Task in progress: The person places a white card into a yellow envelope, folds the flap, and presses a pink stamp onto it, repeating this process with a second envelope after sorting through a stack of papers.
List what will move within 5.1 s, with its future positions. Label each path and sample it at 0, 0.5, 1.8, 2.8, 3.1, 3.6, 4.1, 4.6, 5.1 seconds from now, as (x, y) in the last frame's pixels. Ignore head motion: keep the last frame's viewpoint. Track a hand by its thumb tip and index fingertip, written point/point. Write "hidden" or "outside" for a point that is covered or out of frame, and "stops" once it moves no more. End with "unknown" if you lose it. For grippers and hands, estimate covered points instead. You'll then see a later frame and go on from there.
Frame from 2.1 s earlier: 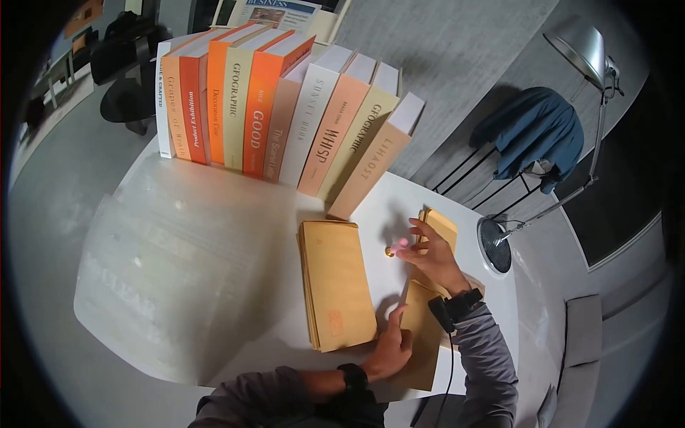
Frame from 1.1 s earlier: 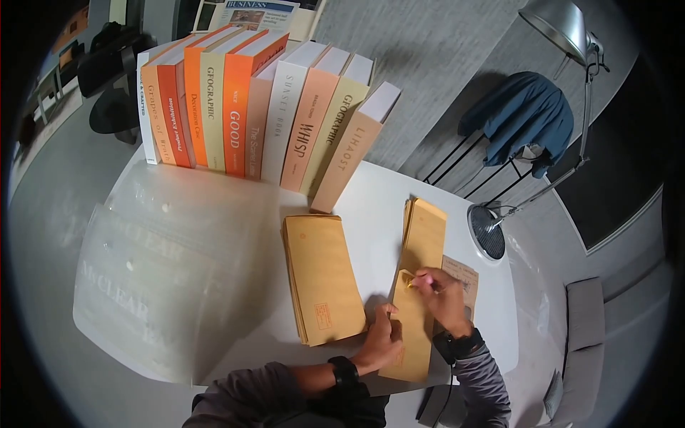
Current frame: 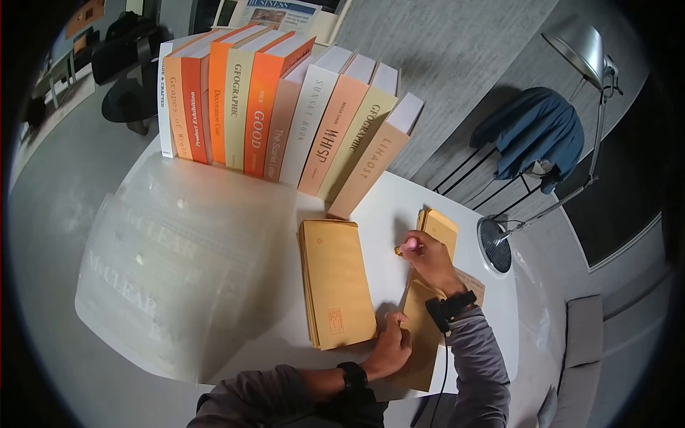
yellow envelope: (417, 335) (423, 336) (402, 324) (329, 281) stops
yellow envelope: (439, 235) (439, 235) (439, 235) (439, 235) (439, 235) (441, 264) (448, 261) (444, 316) (427, 344)
left hand: (407, 334)/(404, 319) (410, 335)/(410, 320) (407, 269)/(398, 267) (323, 270)/(304, 231) (362, 287)/(342, 238) (423, 339)/(423, 331) (409, 347)/(412, 344) (410, 326)/(413, 320) (406, 349)/(401, 303)
right hand: (405, 250)/(407, 238) (446, 295)/(445, 292) (438, 365)/(428, 365) (368, 313)/(376, 282) (391, 319)/(391, 301) (453, 295)/(464, 294) (449, 286)/(451, 283) (449, 351)/(441, 344) (470, 339)/(492, 330)

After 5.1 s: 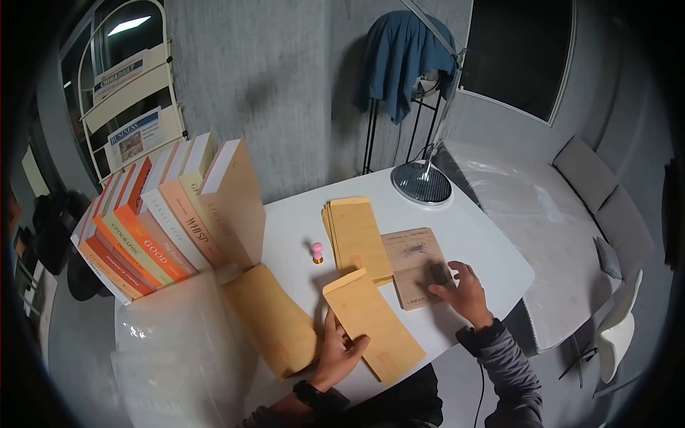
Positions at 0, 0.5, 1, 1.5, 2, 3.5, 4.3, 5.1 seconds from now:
yellow envelope: (372, 325) (369, 372) stops
bunch of printed sheets with white backs: (417, 266) (421, 265) (404, 270) (383, 303) (395, 309) (393, 315) (409, 312) (408, 315)
left hand: (366, 338)/(335, 303) (359, 333)/(343, 301) (358, 327)/(358, 306) (358, 330)/(364, 325) (353, 326)/(363, 326) (364, 335)/(369, 333) (356, 330)/(351, 308) (358, 329)/(360, 336)
right hand: (434, 287)/(454, 264) (446, 271)/(451, 273) (444, 281)/(439, 292) (426, 312)/(423, 312) (431, 308)/(426, 307) (430, 302)/(421, 301) (442, 297)/(429, 297) (444, 296)/(435, 297)

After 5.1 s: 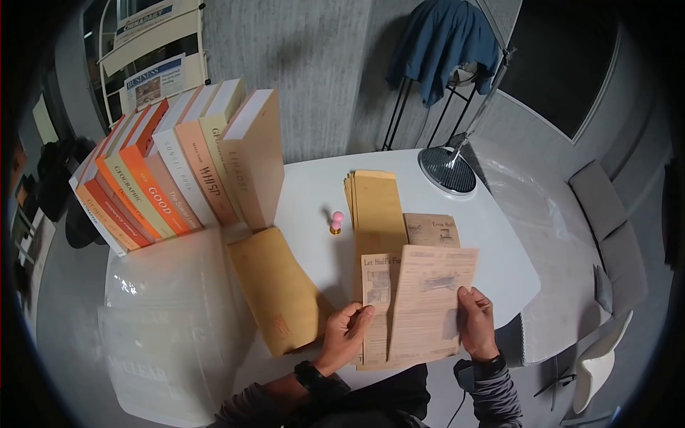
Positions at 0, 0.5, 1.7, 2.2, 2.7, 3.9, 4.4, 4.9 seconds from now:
yellow envelope: (385, 365) (385, 365) (385, 365) (385, 365) (385, 365) (382, 322) (379, 331) (395, 327)
bunch of printed sheets with white backs: (425, 304) (415, 296) (406, 331) (404, 322) (400, 328) (421, 305) (410, 309) (436, 311)
left hand: (370, 311)/(371, 318) (363, 306)/(356, 280) (369, 312)/(373, 294) (375, 317)/(366, 285) (387, 329)/(387, 312) (379, 323)/(375, 305) (385, 328)/(382, 306) (363, 309)/(389, 307)
right hand: (463, 290)/(454, 289) (457, 290)/(450, 282) (428, 322)/(433, 317) (440, 302)/(434, 284) (410, 320)/(415, 307) (429, 314)/(428, 305) (419, 318)/(414, 309) (440, 324)/(443, 297)

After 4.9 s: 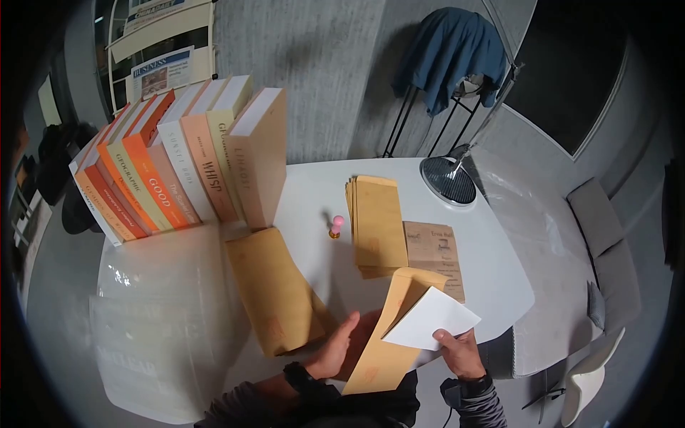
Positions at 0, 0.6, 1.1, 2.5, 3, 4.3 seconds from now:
yellow envelope: (392, 334) (384, 361) (376, 339) (399, 367) (399, 368) (392, 359)
bunch of printed sheets with white backs: (431, 320) (409, 335) (431, 312) (460, 298) (461, 302) (415, 314)
left hand: (359, 314)/(385, 314) (378, 344)/(405, 333) (358, 345)/(402, 332) (384, 374)/(413, 342) (385, 374)/(415, 341) (380, 361)/(410, 330)
right hand: (436, 332)/(439, 306) (413, 341)/(406, 322) (438, 322)/(437, 299) (484, 296)/(477, 282) (480, 298)/(475, 280) (436, 325)/(430, 308)

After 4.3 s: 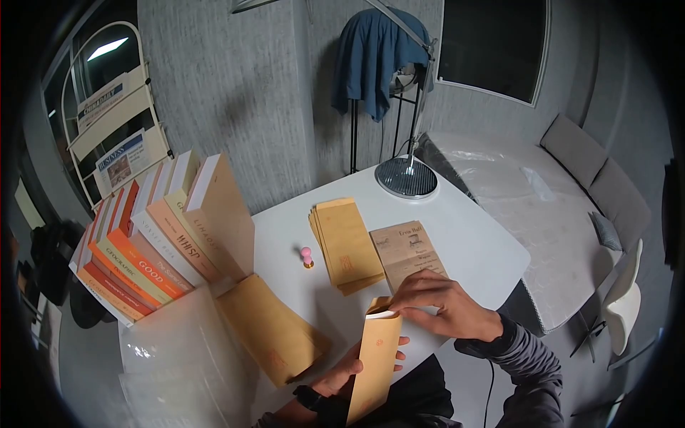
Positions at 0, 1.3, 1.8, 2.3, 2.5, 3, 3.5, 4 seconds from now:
pink stamp with brass base: (307, 257) (307, 257) (307, 257) (307, 257) (307, 257) (307, 257) (302, 255) (291, 290)
yellow envelope: (376, 360) (381, 354) (376, 369) (381, 358) (369, 322) (346, 306) (327, 310) (327, 310)
left hand: (362, 363)/(395, 329) (370, 345)/(383, 337) (354, 327)/(364, 316) (358, 330)/(371, 336) (374, 342)/(378, 350) (363, 334)/(372, 330) (353, 330)/(366, 328) (353, 329)/(367, 332)
right hand: (403, 319)/(393, 305) (382, 318)/(385, 284) (395, 329)/(387, 327) (386, 310)/(385, 311) (372, 267)/(374, 270) (328, 263)/(333, 260) (302, 259)/(303, 249) (296, 293)/(295, 286)

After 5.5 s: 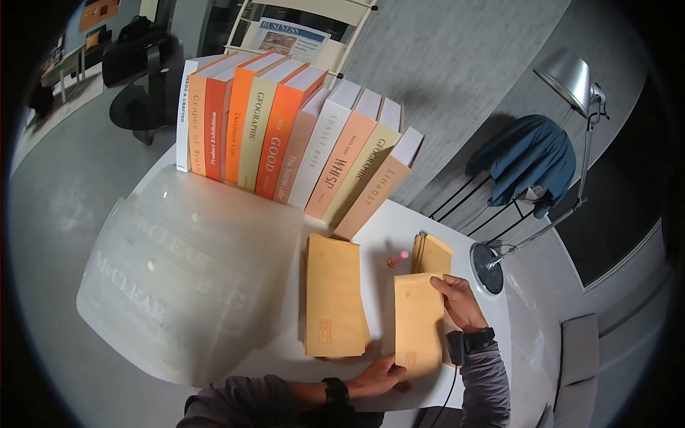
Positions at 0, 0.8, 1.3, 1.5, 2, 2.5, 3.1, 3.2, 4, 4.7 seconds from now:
yellow envelope: (418, 324) (340, 294) (338, 307) stops
yellow envelope: (435, 258) (435, 258) (435, 258) (435, 258) (431, 278) (440, 281) (424, 349) (419, 354) (409, 348) (409, 348)
brown printed sheet: (466, 317) (466, 317) (466, 317) (466, 317) (466, 317) (466, 317) (466, 317) (466, 317) (466, 317) (469, 333)
left hand: (408, 369)/(412, 364) (402, 414)/(405, 413) (405, 411)/(408, 411) (404, 407)/(408, 410) (405, 407)/(411, 406) (409, 408)/(412, 406) (411, 369)/(416, 364) (411, 370)/(417, 362) (407, 368)/(411, 366) (407, 367)/(409, 365)
right hand: (435, 280)/(427, 283) (360, 245)/(353, 249) (371, 277)/(383, 266) (425, 285)/(444, 275) (428, 295)/(452, 287) (444, 290)/(443, 291) (440, 359)/(431, 361) (434, 363)/(424, 364) (454, 345)/(475, 341) (475, 345)/(478, 342)

